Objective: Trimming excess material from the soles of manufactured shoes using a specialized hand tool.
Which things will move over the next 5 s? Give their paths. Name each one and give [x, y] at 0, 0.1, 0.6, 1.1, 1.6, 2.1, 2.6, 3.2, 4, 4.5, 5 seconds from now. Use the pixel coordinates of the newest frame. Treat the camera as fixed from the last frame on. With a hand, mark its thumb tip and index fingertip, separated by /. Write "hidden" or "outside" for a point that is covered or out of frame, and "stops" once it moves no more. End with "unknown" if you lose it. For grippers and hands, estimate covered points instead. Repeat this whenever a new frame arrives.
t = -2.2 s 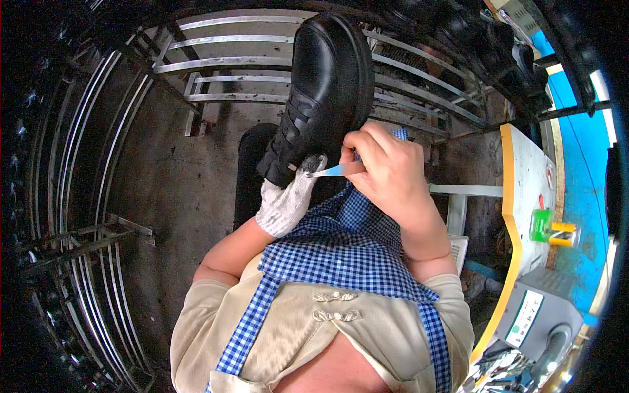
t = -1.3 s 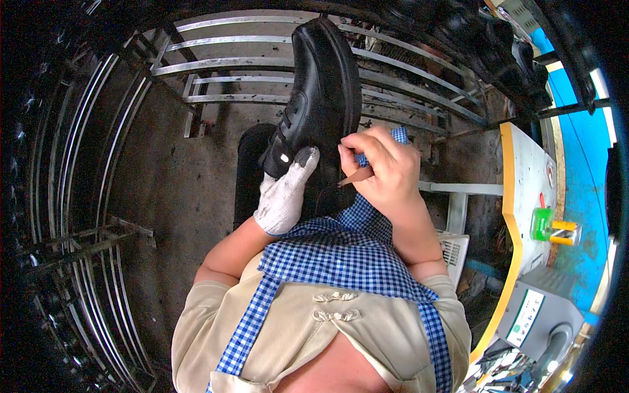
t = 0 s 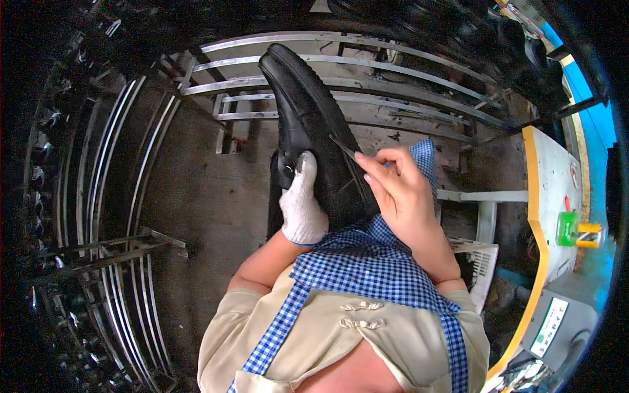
small trimming knife: [352, 154] [346, 155] [341, 151] [358, 139] [347, 155] [352, 144] [357, 171] [355, 167] [375, 176] [369, 172] [383, 172]
black leather shoe: [316, 138] [310, 139] [300, 141] [306, 138] [306, 141] [313, 138] [335, 123] [342, 121] [349, 119] [356, 120] [353, 127]
left hand: [310, 154]/[328, 142] [307, 158]/[325, 145] [298, 155]/[322, 144] [300, 153]/[327, 139] [297, 157]/[330, 145] [306, 153]/[334, 141] [334, 173]/[334, 157] [347, 182]/[346, 164] [346, 176]/[342, 160] [356, 185]/[352, 164] [345, 170]/[345, 152]
right hand: [370, 178]/[359, 156] [368, 183]/[355, 160] [361, 173]/[349, 155] [374, 165]/[364, 142] [373, 186]/[355, 161] [366, 167]/[362, 143] [376, 164]/[366, 150] [372, 164]/[375, 156] [381, 175]/[381, 160] [382, 169]/[386, 163] [376, 171]/[388, 166]

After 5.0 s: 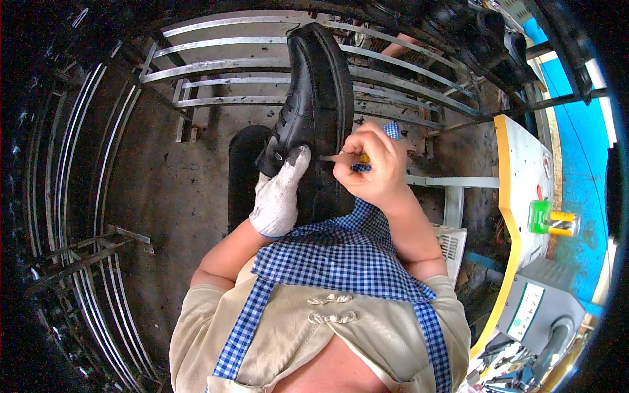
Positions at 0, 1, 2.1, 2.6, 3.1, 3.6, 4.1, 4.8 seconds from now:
small trimming knife: [346, 158] [423, 120] [425, 133] [414, 147] [410, 143] [352, 155] [329, 161] [327, 152]
black leather shoe: [314, 110] [339, 118] [350, 142] [332, 144] [355, 142] [304, 174] [301, 177] [299, 177]
left hand: [305, 156]/[305, 137] [325, 174]/[329, 148] [324, 192]/[330, 167] [312, 187]/[310, 159] [276, 196]/[282, 178] [309, 182]/[305, 131] [307, 181]/[299, 134] [312, 181]/[299, 136]
right hand: [339, 157]/[352, 151] [390, 132]/[412, 104] [377, 148]/[396, 119] [364, 169]/[394, 127] [366, 148]/[396, 120] [342, 173]/[346, 127] [355, 177]/[334, 161] [358, 173]/[336, 155]

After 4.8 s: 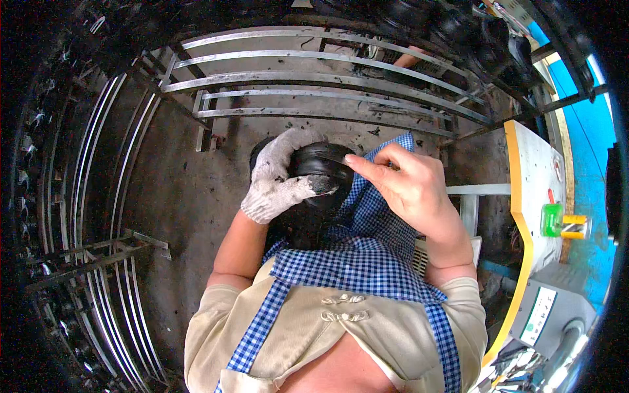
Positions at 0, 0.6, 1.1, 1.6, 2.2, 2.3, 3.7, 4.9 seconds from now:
small trimming knife: [344, 161] [357, 196] [357, 214] [367, 196] [363, 172] [363, 170] [379, 146] outside
black leather shoe: [318, 185] [329, 192] [333, 205] [340, 198] [336, 183] [336, 184] [318, 171] hidden
left hand: [331, 188]/[318, 146] [345, 201]/[347, 151] [359, 220]/[361, 169] [361, 205]/[363, 165] [345, 192]/[338, 150] [343, 191]/[336, 150] [329, 178]/[319, 136] [247, 128]/[214, 86]
right hand: [373, 180]/[352, 163] [382, 186]/[374, 177] [384, 200]/[389, 194] [388, 192]/[388, 180] [385, 186]/[371, 173] [385, 185]/[370, 173] [371, 174]/[371, 145] unknown

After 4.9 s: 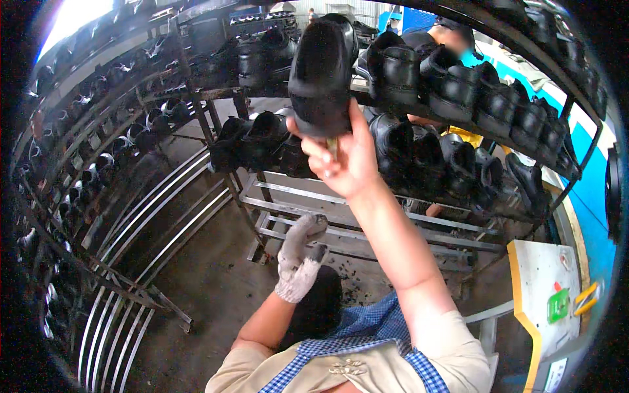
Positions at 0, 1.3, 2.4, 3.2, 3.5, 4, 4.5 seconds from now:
small trimming knife: [332, 145] [357, 237] [360, 253] [339, 250] [344, 242] [357, 253] [400, 249]
black leather shoe: [322, 77] [339, 60] hidden hidden hidden hidden hidden
black leather shoe: [263, 59] [262, 95] [328, 252] [309, 250] [310, 254] [331, 258] [339, 264]
left hand: [323, 250]/[307, 218] [250, 100]/[242, 87] [333, 271]/[330, 260] [333, 265]/[330, 254] [341, 271]/[330, 251] [342, 273]/[342, 261] [349, 286]/[352, 268]
right hand: [358, 97]/[302, 110] [346, 247]/[335, 249] [369, 270]/[365, 253] [350, 274]/[343, 254] [351, 263]/[346, 243] [359, 257]/[356, 242] [378, 256]/[377, 247]

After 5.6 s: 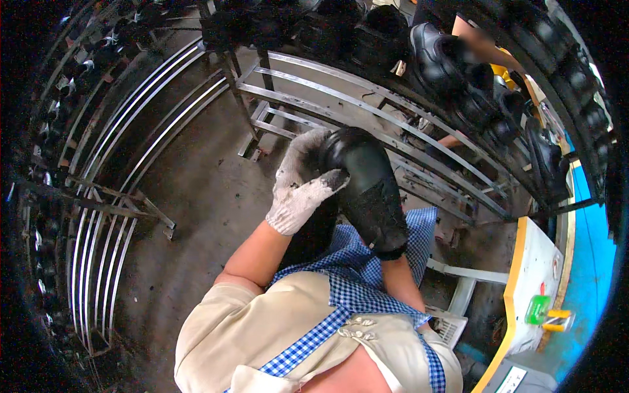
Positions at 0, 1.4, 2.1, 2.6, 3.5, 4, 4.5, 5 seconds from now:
small trimming knife: hidden [374, 202] [391, 194] hidden hidden hidden hidden [387, 207]
black leather shoe: [366, 189] [341, 217] [345, 215] [319, 177] [347, 154] [300, 49] outside outside
left hand: [341, 176]/[324, 133] [352, 212]/[348, 167] [356, 211]/[353, 166] [248, 121]/[274, 119] [282, 151]/[268, 126] [333, 182]/[304, 146] outside unknown
right hand: [393, 200]/[371, 188] [396, 219]/[385, 203] [410, 213]/[399, 196] [358, 252]/[381, 205] [377, 219]/[387, 186] [326, 168]/[377, 121] [337, 202]/[361, 159] [360, 208]/[373, 186]

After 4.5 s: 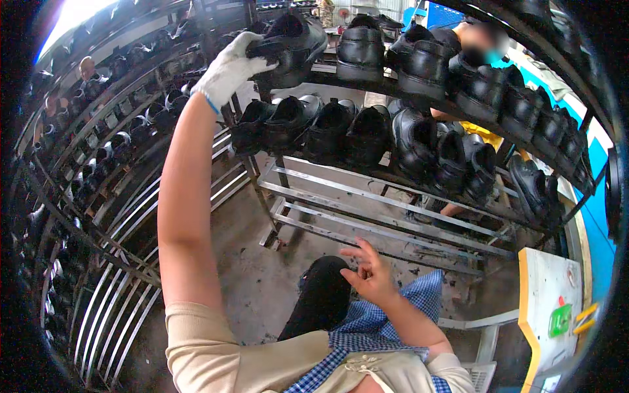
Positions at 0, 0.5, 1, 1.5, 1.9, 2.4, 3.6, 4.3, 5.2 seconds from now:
small trimming knife: hidden [391, 276] [380, 278] [382, 269] [383, 260] [375, 269] hidden [396, 260] [392, 253]
black leather shoe: [253, 45] [253, 45] [243, 57] [250, 238] [343, 254] [347, 260] [341, 246] [351, 248] [344, 272]
left hand: [270, 63]/[267, 43] [232, 41]/[223, 25] [233, 60]/[223, 48] [194, 233]/[206, 228] [316, 249]/[330, 238] [357, 282]/[363, 259] [354, 266]/[356, 254] [357, 311]/[359, 298] [353, 266]/[346, 235]
right hand: [345, 274]/[359, 237] [368, 279]/[377, 261] [362, 283]/[362, 272] [349, 289]/[348, 278] [354, 276]/[367, 249] [370, 275]/[375, 256] [374, 281]/[380, 283] [381, 281]/[382, 257] [387, 273]/[386, 258]

